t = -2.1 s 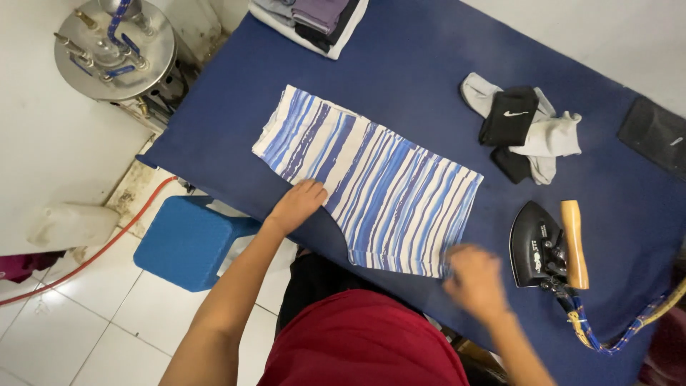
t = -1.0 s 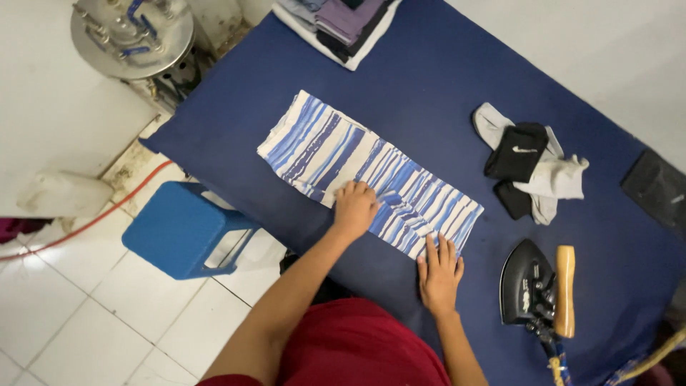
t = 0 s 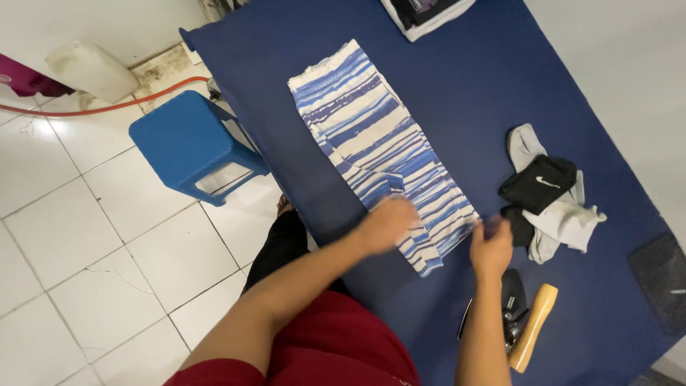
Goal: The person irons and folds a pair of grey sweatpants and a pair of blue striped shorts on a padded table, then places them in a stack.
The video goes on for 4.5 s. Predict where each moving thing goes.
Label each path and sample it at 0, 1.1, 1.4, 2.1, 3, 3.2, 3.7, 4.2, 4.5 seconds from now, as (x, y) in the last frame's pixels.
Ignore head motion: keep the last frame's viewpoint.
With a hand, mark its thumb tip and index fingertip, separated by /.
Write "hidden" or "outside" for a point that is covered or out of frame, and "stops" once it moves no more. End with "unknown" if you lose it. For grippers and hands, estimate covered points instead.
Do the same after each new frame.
blue and white striped shorts: (381, 159) (387, 151) (388, 146) (389, 165) (346, 103) (341, 102) (355, 123) (356, 110) (362, 125)
left hand: (406, 220)/(411, 217) (364, 181)/(365, 169) (375, 187)/(384, 175) (442, 281)/(435, 278) (331, 154)/(317, 140) (344, 168)/(347, 147) (318, 144)/(311, 139) (341, 151)/(348, 136) (366, 216)/(370, 207)
right hand: (465, 229)/(475, 226) (417, 248)/(423, 231) (401, 255)/(417, 229) (479, 223)/(486, 222) (401, 114)/(405, 97) (395, 140)/(401, 121) (422, 154)/(434, 151) (366, 188)/(371, 184) (423, 168)/(430, 173)

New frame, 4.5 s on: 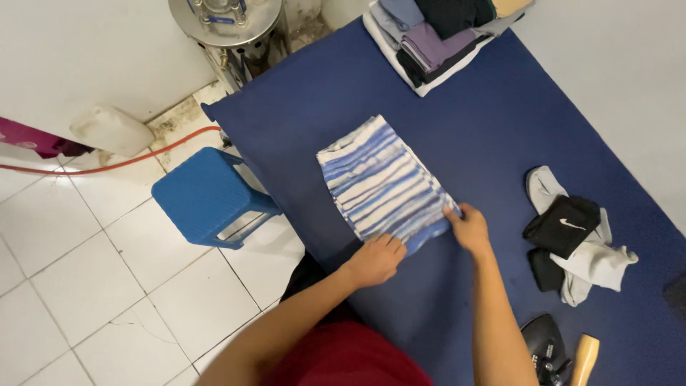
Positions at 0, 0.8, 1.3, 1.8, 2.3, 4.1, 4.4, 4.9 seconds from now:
blue and white striped shorts: (386, 184) (412, 233) (407, 239) (407, 239) (407, 239) (389, 247) (392, 264) (392, 264)
black iron with wooden handle: (553, 354) (530, 349) (388, 242) (376, 262) (512, 336) hidden (378, 219) (444, 215)
left hand: (394, 266)/(398, 256) (409, 241)/(421, 217) (304, 235)/(297, 210) (283, 264)/(272, 242) (360, 281)/(356, 267) (356, 187)/(352, 175) (323, 204)/(319, 193) (274, 288)/(273, 276)
right hand: (445, 213)/(452, 215) (556, 333)/(552, 351) (384, 234)/(400, 239) (376, 249)/(394, 255) (532, 321)/(542, 337) unknown

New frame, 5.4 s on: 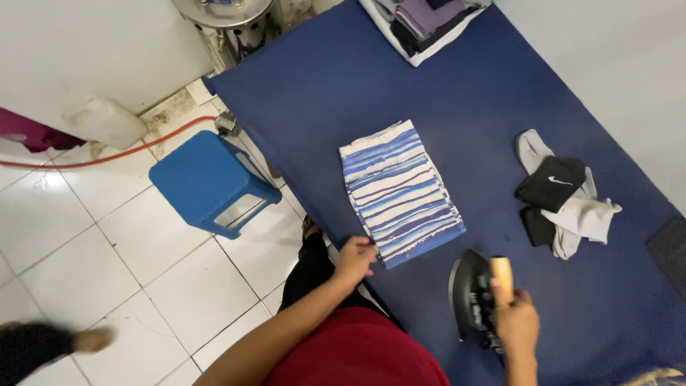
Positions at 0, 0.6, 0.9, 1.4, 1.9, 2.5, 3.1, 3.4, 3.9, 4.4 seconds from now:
blue and white striped shorts: (400, 195) (399, 205) (398, 213) (398, 208) (403, 201) (403, 202) (405, 200) (402, 201) outside outside
black iron with wooden handle: (479, 298) (511, 302) (511, 302) (511, 302) (511, 302) (511, 302) (511, 302) (511, 302) (511, 302) hidden
left hand: (374, 244)/(369, 240) (373, 256)/(369, 260) (346, 223)/(340, 218) (361, 192)/(360, 189) (354, 228)/(350, 224) (353, 236)/(344, 223) (368, 244)/(362, 217) (349, 232)/(341, 224) (374, 35)/outside outside
right hand: (495, 282)/(506, 295) (437, 235)/(448, 230) (427, 229)/(439, 218) (417, 201)/(420, 186) (413, 233)/(426, 213) (431, 232)/(437, 235) (412, 224)/(428, 203) (419, 229)/(427, 231) (468, 102)/(455, 107) outside

